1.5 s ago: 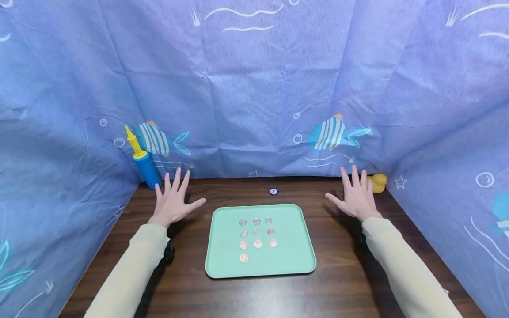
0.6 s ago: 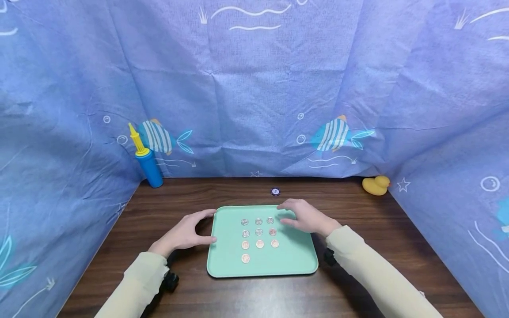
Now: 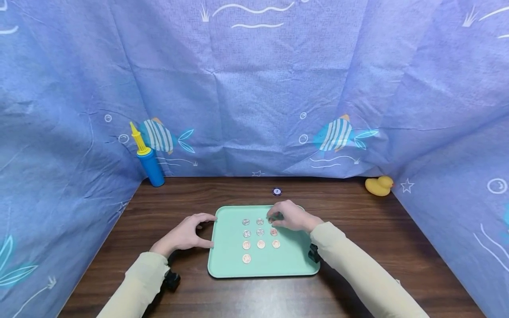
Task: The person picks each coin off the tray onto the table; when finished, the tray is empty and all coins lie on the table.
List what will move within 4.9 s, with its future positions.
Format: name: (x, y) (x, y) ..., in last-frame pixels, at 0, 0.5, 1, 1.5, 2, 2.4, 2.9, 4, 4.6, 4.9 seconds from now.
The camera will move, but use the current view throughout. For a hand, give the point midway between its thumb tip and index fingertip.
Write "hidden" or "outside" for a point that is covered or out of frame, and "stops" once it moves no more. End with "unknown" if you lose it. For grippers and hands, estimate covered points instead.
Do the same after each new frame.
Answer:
silver coin: (271, 221) (271, 221) (271, 221) (271, 222) (283, 219) (304, 213) (317, 215) stops
right hand: (269, 223) (269, 222) (269, 223) (270, 225) (282, 219) (303, 214) (318, 217) (314, 217) (311, 210) (300, 208)

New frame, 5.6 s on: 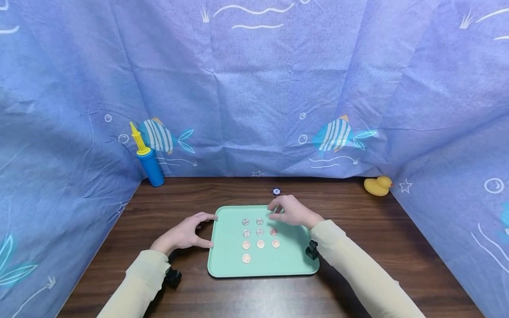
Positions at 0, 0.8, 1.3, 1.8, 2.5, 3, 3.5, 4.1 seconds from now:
silver coin: (259, 222) (259, 221) (259, 222) (259, 221) (258, 222) (260, 222) (265, 222) (285, 214)
right hand: (269, 215) (256, 223) (255, 223) (255, 224) (257, 224) (259, 224) (265, 224) (284, 215)

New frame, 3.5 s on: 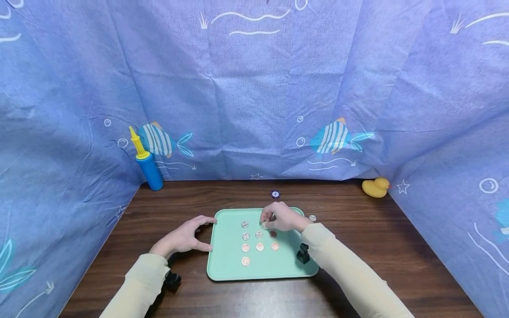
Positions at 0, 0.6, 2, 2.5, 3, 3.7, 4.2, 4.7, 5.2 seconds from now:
silver coin: (264, 224) (283, 216) (323, 216) stops
right hand: (264, 227) (283, 217) (322, 218) (323, 219) (322, 221) (321, 219) (303, 211) (269, 215) (249, 224)

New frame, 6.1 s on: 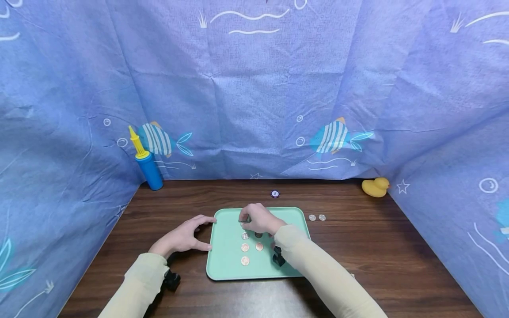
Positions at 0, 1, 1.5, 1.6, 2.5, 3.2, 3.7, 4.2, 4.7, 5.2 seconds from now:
silver coin: (244, 224) (242, 225) (243, 225) (245, 224) (260, 219) (295, 211) (316, 211) (331, 213) stops
right hand: (239, 226) (240, 228) (240, 228) (242, 228) (260, 220) (293, 214) (316, 213) (332, 216) stops

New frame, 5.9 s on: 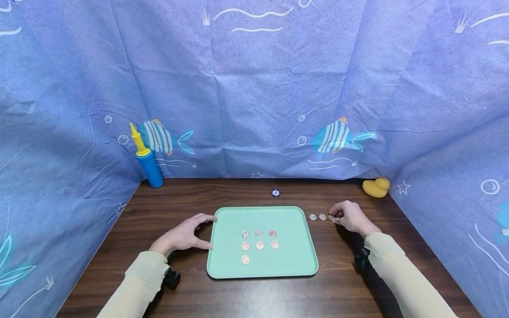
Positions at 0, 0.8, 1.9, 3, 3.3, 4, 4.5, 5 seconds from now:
copper coin: (273, 233) (273, 233) (273, 233) (273, 232) (273, 232) (278, 231) (286, 225) (303, 218)
right hand: (333, 220) (331, 218) (278, 231) (271, 234) (271, 234) (279, 233) (287, 226) (303, 220)

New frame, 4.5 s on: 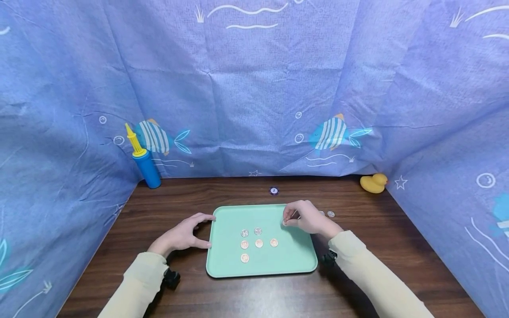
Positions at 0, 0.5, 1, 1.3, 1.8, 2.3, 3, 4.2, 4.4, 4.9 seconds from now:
copper coin: (285, 223) (301, 216) (313, 217) (318, 220) (320, 228) (318, 227) (314, 223) (313, 223) (313, 223) hidden
right hand: (285, 224) (301, 218) (315, 219) (320, 223) (322, 230) (318, 229) (315, 225) (314, 215) (307, 215) (280, 221)

